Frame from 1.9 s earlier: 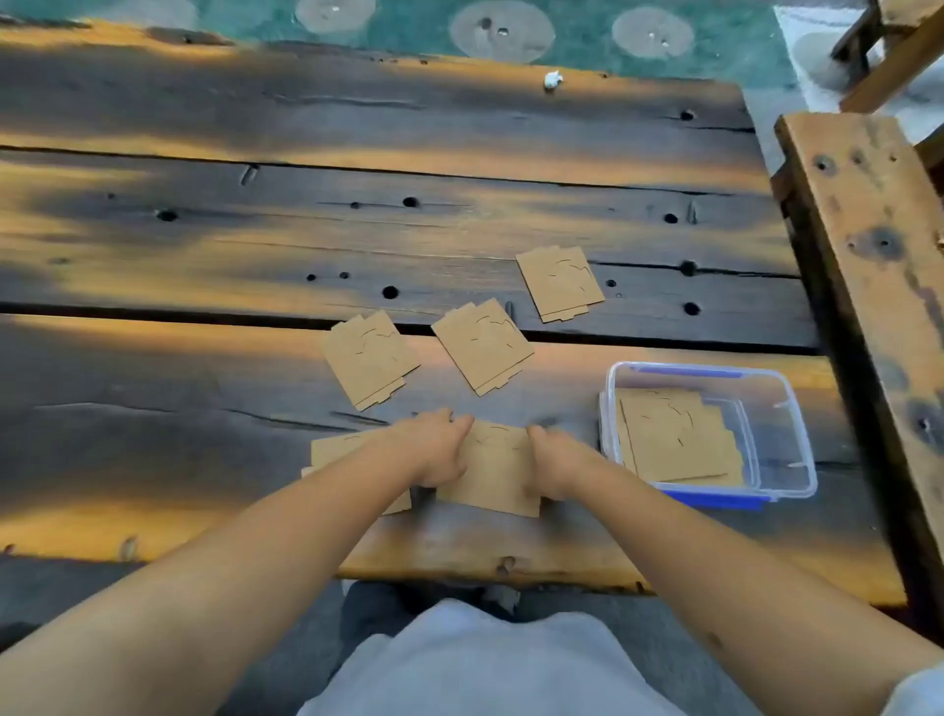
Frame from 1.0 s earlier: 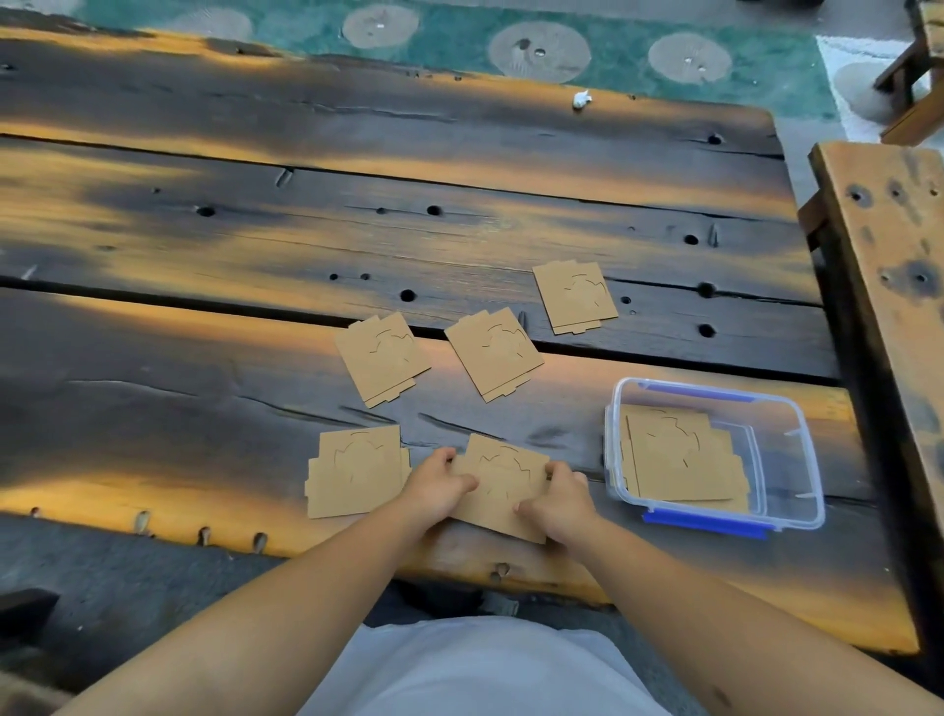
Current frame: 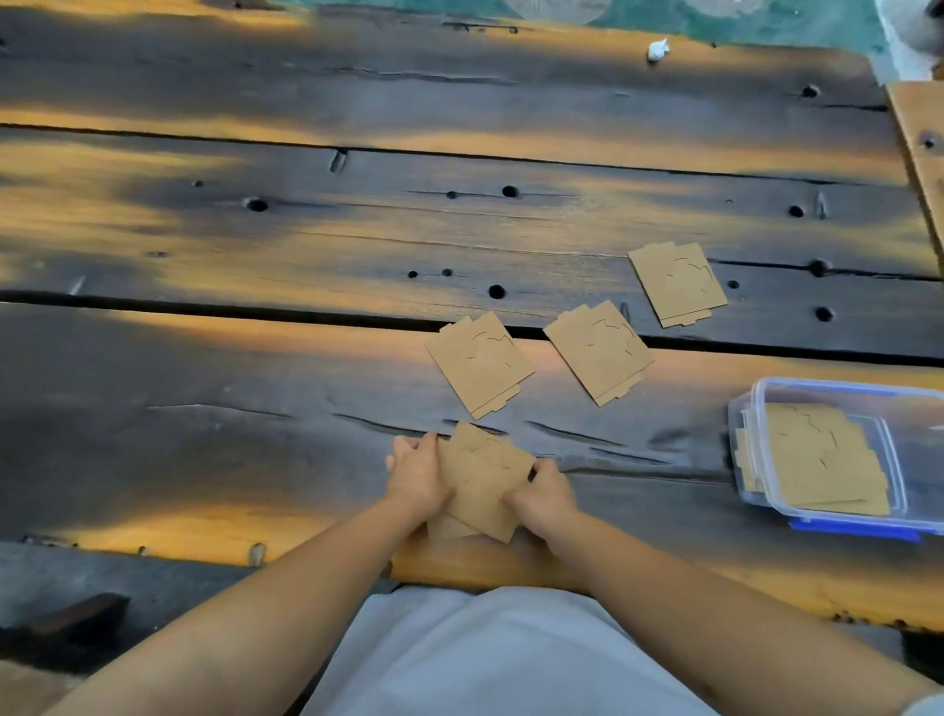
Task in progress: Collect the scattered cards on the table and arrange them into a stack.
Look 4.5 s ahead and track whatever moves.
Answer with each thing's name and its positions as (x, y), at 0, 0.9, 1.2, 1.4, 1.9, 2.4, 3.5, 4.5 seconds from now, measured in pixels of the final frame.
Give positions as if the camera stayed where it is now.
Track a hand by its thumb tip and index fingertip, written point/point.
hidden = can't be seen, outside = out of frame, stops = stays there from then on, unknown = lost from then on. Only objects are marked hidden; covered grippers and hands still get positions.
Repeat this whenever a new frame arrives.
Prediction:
brown cardboard card: (484, 480) (494, 416) (495, 363) (495, 350) (481, 364) (520, 387) (600, 349) (625, 344)
brown cardboard card: (447, 502) (462, 432) (464, 386) (466, 376) hidden hidden hidden hidden
left hand: (448, 476)/(436, 446) (466, 409)/(463, 367) (466, 353)/(449, 332) (464, 340)/(450, 318) (468, 360)/(460, 317) (501, 379)/(479, 325) (583, 351)/(558, 335) (604, 341)/(581, 300)
right hand: (505, 494)/(527, 473) (501, 426)/(523, 411) (502, 369)/(528, 356) (502, 356)/(530, 352) (490, 370)/(525, 352) (531, 394)/(554, 377) (618, 353)/(645, 338) (638, 346)/(664, 320)

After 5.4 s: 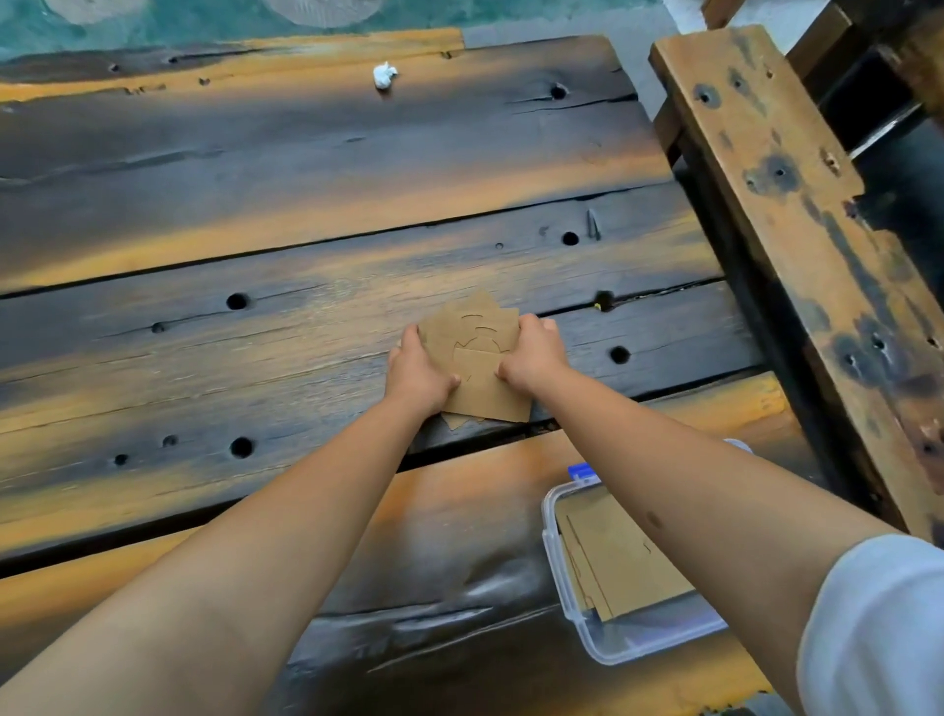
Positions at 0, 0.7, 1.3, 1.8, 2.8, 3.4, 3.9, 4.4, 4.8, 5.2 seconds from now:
brown cardboard card: (479, 365) (476, 373) (472, 394) (418, 471) outside outside outside outside outside outside
left hand: (460, 376)/(413, 328) (465, 383)/(422, 338) (460, 398)/(423, 338) (396, 476)/(351, 399) outside/(220, 706) outside/(242, 673) outside/(233, 681) outside outside/(221, 680) outside/(238, 698)
right hand: (499, 363)/(517, 334) (495, 374)/(506, 335) (485, 403)/(492, 366) (447, 471)/(441, 412) outside/(293, 676) outside/(320, 661) outside/(289, 677) outside/(308, 676) outside/(291, 686) outside/(330, 673)

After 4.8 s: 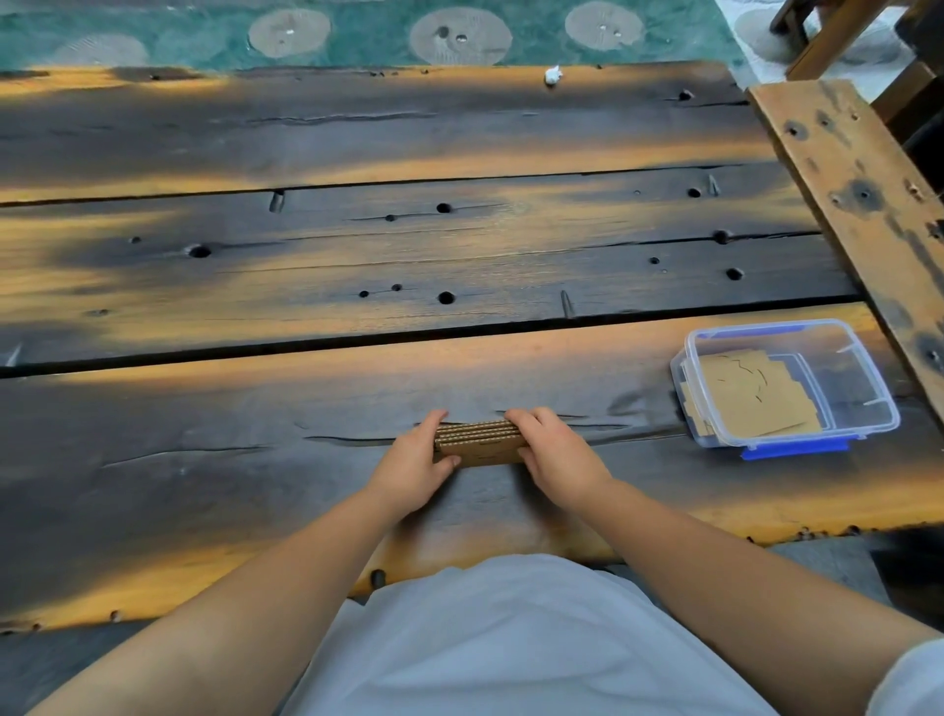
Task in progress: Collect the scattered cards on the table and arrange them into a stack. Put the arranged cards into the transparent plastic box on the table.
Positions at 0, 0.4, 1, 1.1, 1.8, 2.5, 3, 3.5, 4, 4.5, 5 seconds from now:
brown cardboard card: (482, 450) (488, 452) (492, 444) (491, 444) (502, 382) (510, 406) (599, 442) (740, 490) (869, 505) (858, 419) (829, 373)
left hand: (458, 457)/(450, 415) (464, 468)/(458, 432) (464, 453)/(453, 439) (466, 450)/(451, 433) (472, 385)/(455, 373) (482, 405)/(462, 386) (564, 434)/(542, 409) (684, 468)/(646, 436) (799, 480)/(757, 457) (792, 412)/(764, 391) (775, 377)/(745, 356)
right hand: (527, 446)/(507, 414) (516, 462)/(522, 427) (516, 447)/(525, 440) (516, 444)/(527, 438) (533, 382)/(535, 365) (541, 409)/(547, 389) (625, 451)/(639, 433) (747, 490)/(759, 472) (861, 497)/(870, 481) (859, 423)/(864, 408) (825, 380)/(827, 370)

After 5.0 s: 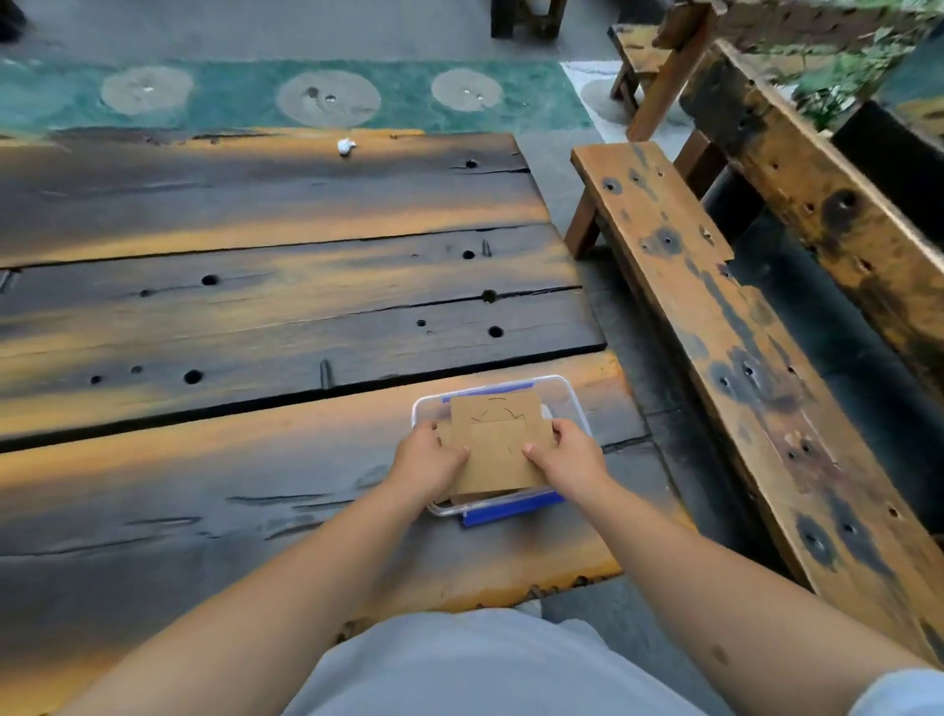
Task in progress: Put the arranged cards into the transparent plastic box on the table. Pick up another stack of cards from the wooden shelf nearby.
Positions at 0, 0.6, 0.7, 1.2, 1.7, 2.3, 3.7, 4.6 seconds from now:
left hand: (465, 446)/(451, 424) (474, 461)/(456, 435) (470, 463)/(454, 441) (469, 467)/(451, 453) (483, 449)/(456, 412) (513, 437)/(457, 383) (682, 523)/(679, 444) outside
right hand: (524, 441)/(534, 429) (516, 443)/(530, 428) (514, 445)/(530, 431) (514, 446)/(526, 435) (519, 441)/(529, 414) (535, 445)/(540, 377) (683, 544)/(739, 498) outside

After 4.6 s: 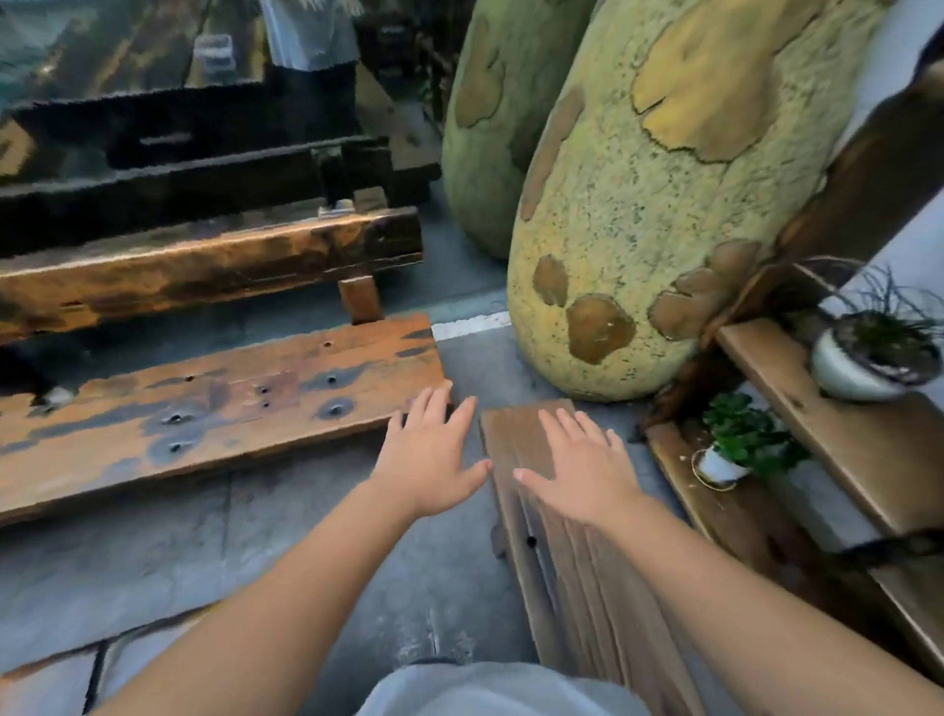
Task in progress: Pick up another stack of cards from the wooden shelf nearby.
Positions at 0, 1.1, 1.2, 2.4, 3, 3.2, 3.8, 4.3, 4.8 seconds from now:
left hand: (490, 460)/(470, 396) (769, 673)/(815, 593) outside/(884, 640) outside outside outside outside outside outside
right hand: (515, 467)/(545, 407) (795, 712)/outside outside outside unknown

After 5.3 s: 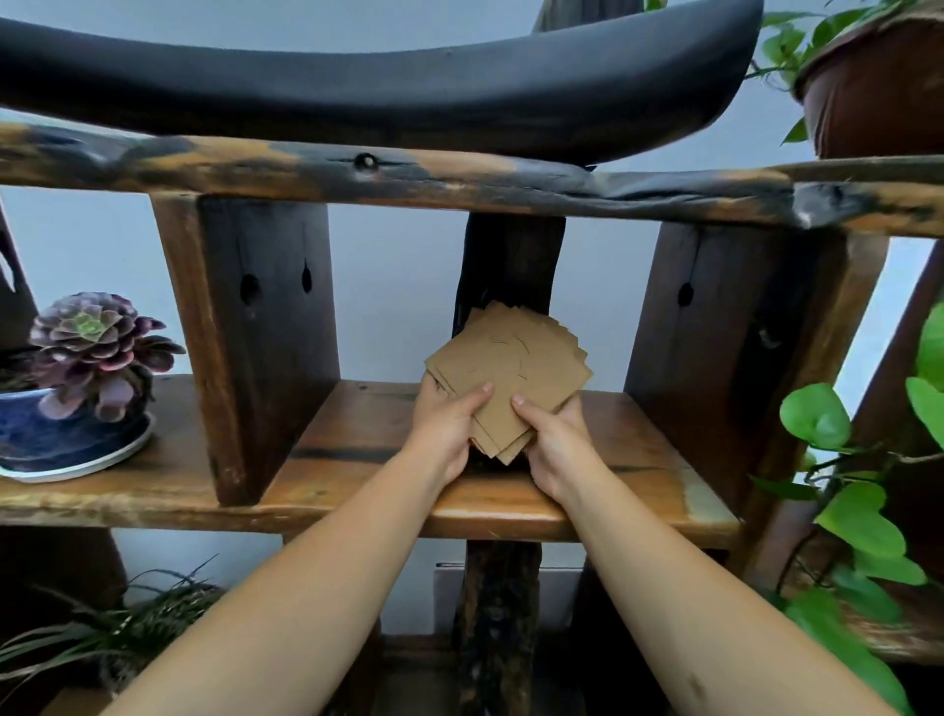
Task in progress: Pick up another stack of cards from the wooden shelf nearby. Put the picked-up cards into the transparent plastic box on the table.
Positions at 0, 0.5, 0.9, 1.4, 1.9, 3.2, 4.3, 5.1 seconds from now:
stack of brown cardboard cards: (507, 379) (517, 408) (514, 412) (516, 414) (515, 413) (523, 521) outside outside
left hand: (496, 388)/(468, 361) (503, 414)/(485, 346) (501, 417)/(475, 370) (519, 410)/(489, 355) (491, 419)/(468, 378) (489, 538)/(460, 500) outside unknown
right hand: (506, 400)/(537, 379) (521, 432)/(560, 352) (515, 438)/(557, 376) (516, 436)/(583, 355) (531, 428)/(565, 380) (555, 545)/(559, 500) outside outside

